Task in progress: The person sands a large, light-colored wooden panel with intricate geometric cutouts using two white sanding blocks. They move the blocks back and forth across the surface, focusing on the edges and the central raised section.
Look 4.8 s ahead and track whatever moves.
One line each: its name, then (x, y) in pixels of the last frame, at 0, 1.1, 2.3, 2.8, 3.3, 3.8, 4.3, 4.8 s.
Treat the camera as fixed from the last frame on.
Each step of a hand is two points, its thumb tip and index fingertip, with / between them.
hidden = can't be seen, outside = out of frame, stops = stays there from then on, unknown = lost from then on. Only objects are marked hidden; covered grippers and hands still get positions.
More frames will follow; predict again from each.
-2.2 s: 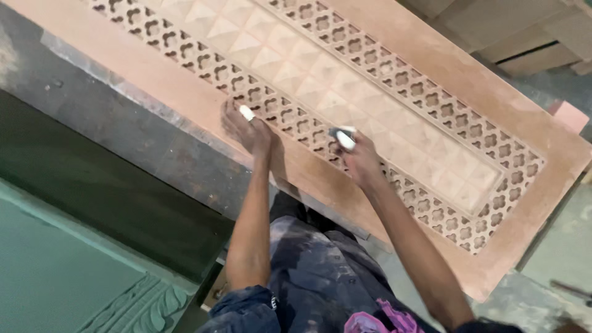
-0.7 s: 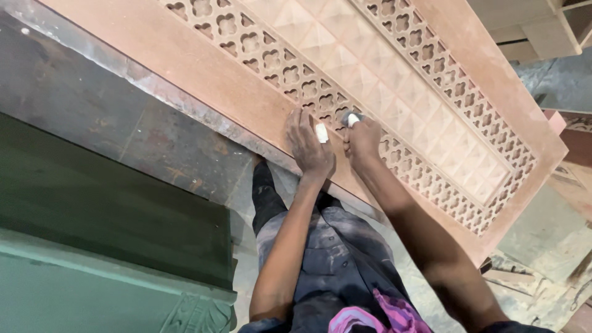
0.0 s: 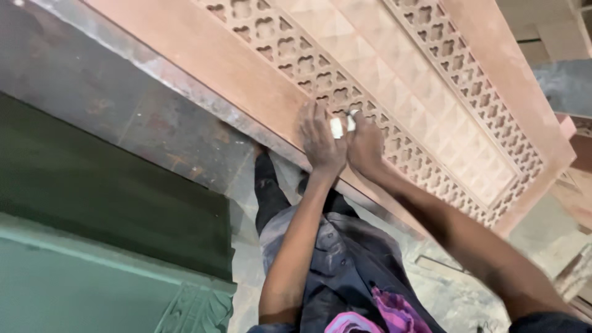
small folded dark grey sandpaper piece: (351, 115) (428, 229) (482, 226) (471, 222) (461, 220) (468, 224) (474, 228) (480, 232)
left hand: (341, 116)/(319, 98) (357, 126)/(362, 115) (459, 209)/(464, 193) (457, 206)/(460, 188) (469, 239)/(460, 225) (462, 242)/(457, 230) (456, 243)/(452, 234) (455, 248)/(447, 247)
right hand: (357, 119)/(354, 105) (429, 236)/(427, 228) (478, 233)/(486, 224) (481, 234)/(475, 226) (469, 231)/(463, 221) (464, 223)/(462, 218) (466, 217)/(464, 214) (490, 231)/(483, 230)

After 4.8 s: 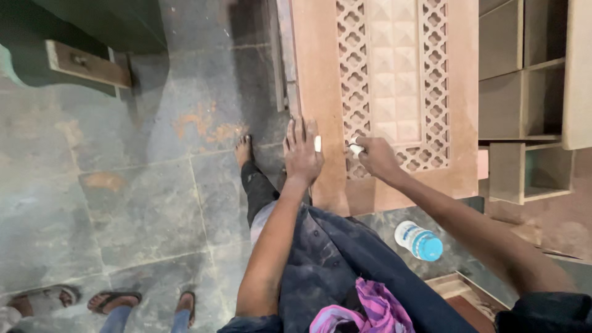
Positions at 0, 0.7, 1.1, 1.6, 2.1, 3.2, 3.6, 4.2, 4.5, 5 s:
small folded dark grey sandpaper piece: (352, 146) (352, 149) (350, 131) (347, 106) (351, 110) (369, 88) (348, 91) (361, 87) (368, 85) (348, 72)
left hand: (316, 147)/(310, 120) (314, 148)/(309, 119) (315, 146)/(308, 120) (317, 149)/(312, 120) (331, 121)/(319, 102) (330, 118)/(323, 93) (331, 115)/(323, 93) (330, 122)/(323, 96) stops
right hand: (360, 151)/(356, 147) (357, 163)/(354, 150) (357, 161)/(352, 148) (357, 113)/(350, 109) (361, 117)/(356, 108) (374, 91)/(368, 94) (363, 99)/(355, 94) (361, 107)/(351, 94) (378, 85)/(366, 87) (363, 77)/(353, 74)

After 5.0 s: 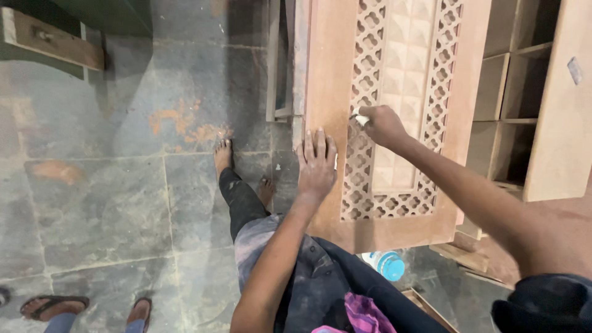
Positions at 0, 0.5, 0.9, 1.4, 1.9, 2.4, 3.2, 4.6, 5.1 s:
small folded dark grey sandpaper piece: (355, 115) (358, 113) (352, 114) (374, 163) (348, 191) (346, 199) (344, 211) (383, 204) (354, 202)
left hand: (331, 161)/(329, 136) (333, 157)/(329, 136) (328, 160)/(327, 137) (327, 164)/(329, 137) (329, 166)/(329, 139) (329, 165)/(328, 142) (329, 163)/(328, 142) (328, 165)/(328, 144) (337, 198)/(349, 191)
right hand: (369, 123)/(360, 117) (366, 122)/(359, 117) (358, 122)/(358, 114) (376, 169)/(370, 163) (357, 204)/(349, 194) (349, 198)/(350, 191) (359, 217)/(351, 214) (392, 207)/(385, 208) (364, 200)/(351, 201)

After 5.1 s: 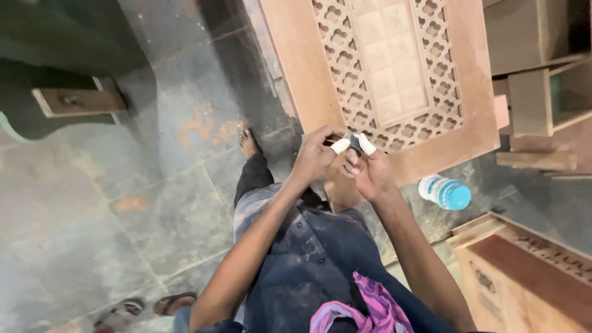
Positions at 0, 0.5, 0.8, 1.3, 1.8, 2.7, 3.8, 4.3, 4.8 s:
small folded dark grey sandpaper piece: (354, 142) (308, 100) (333, 90) (338, 33) (339, 39) (338, 9) (330, 15) (347, 95) (350, 140)
left hand: (336, 145)/(345, 133) (296, 99)/(297, 95) (301, 55)/(302, 46) outside outside outside outside outside (296, 5)/outside
right hand: (365, 137)/(351, 143) (309, 108)/(303, 103) (329, 97)/(330, 89) (345, 47)/(341, 38) (342, 48)/(339, 40) (336, 22)/(337, 16) (332, 32)/(329, 20) (343, 103)/(340, 94) (351, 149)/(346, 144)

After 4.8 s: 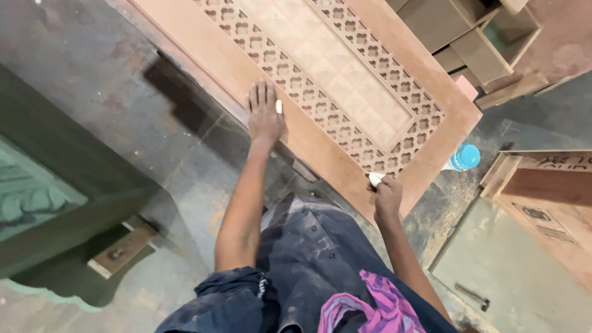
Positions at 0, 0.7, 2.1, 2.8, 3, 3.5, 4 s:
small folded dark grey sandpaper piece: (372, 177) (354, 143) (423, 103) (426, 75) (434, 75) (425, 76) (428, 57)
left hand: (280, 103)/(269, 84) (332, 153)/(317, 138) (333, 152)/(323, 136) (411, 107)/(394, 108) (417, 103)/(402, 109) (422, 92)/(408, 94) (421, 83)/(406, 86)
right hand: (376, 183)/(370, 181) (358, 144)/(352, 136) (427, 105)/(431, 110) (435, 81)/(428, 77) (441, 76)/(431, 75) (433, 76)/(425, 74) (432, 54)/(426, 58)

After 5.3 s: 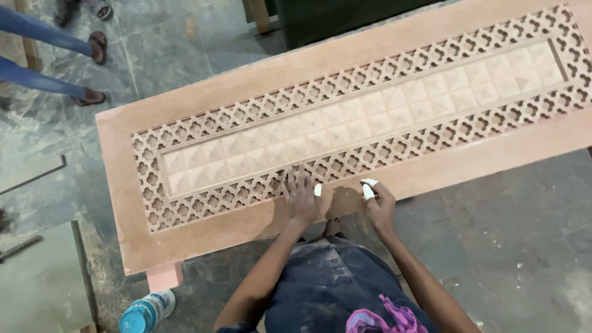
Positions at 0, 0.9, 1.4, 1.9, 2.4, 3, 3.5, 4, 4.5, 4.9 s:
small folded dark grey sandpaper piece: (366, 185) (344, 190) (349, 153) (315, 93) (313, 91) (333, 81) (287, 88) (289, 90) (302, 101) (300, 100)
left hand: (318, 192)/(311, 176) (309, 131)/(308, 109) (323, 111)/(317, 97) (295, 111)/(285, 93) (299, 116)/(286, 94) (296, 111)/(285, 94) (255, 122)/(239, 104) (254, 119)/(241, 105) (269, 101)/(261, 84) (268, 103)/(262, 86)
right hand: (367, 191)/(363, 183) (343, 195)/(343, 187) (346, 155)/(346, 149) (317, 104)/(314, 94) (320, 98)/(316, 92) (335, 86)/(333, 83) (289, 92)/(289, 90) (293, 96)/(290, 91) (305, 110)/(303, 103) (301, 107)/(301, 102)

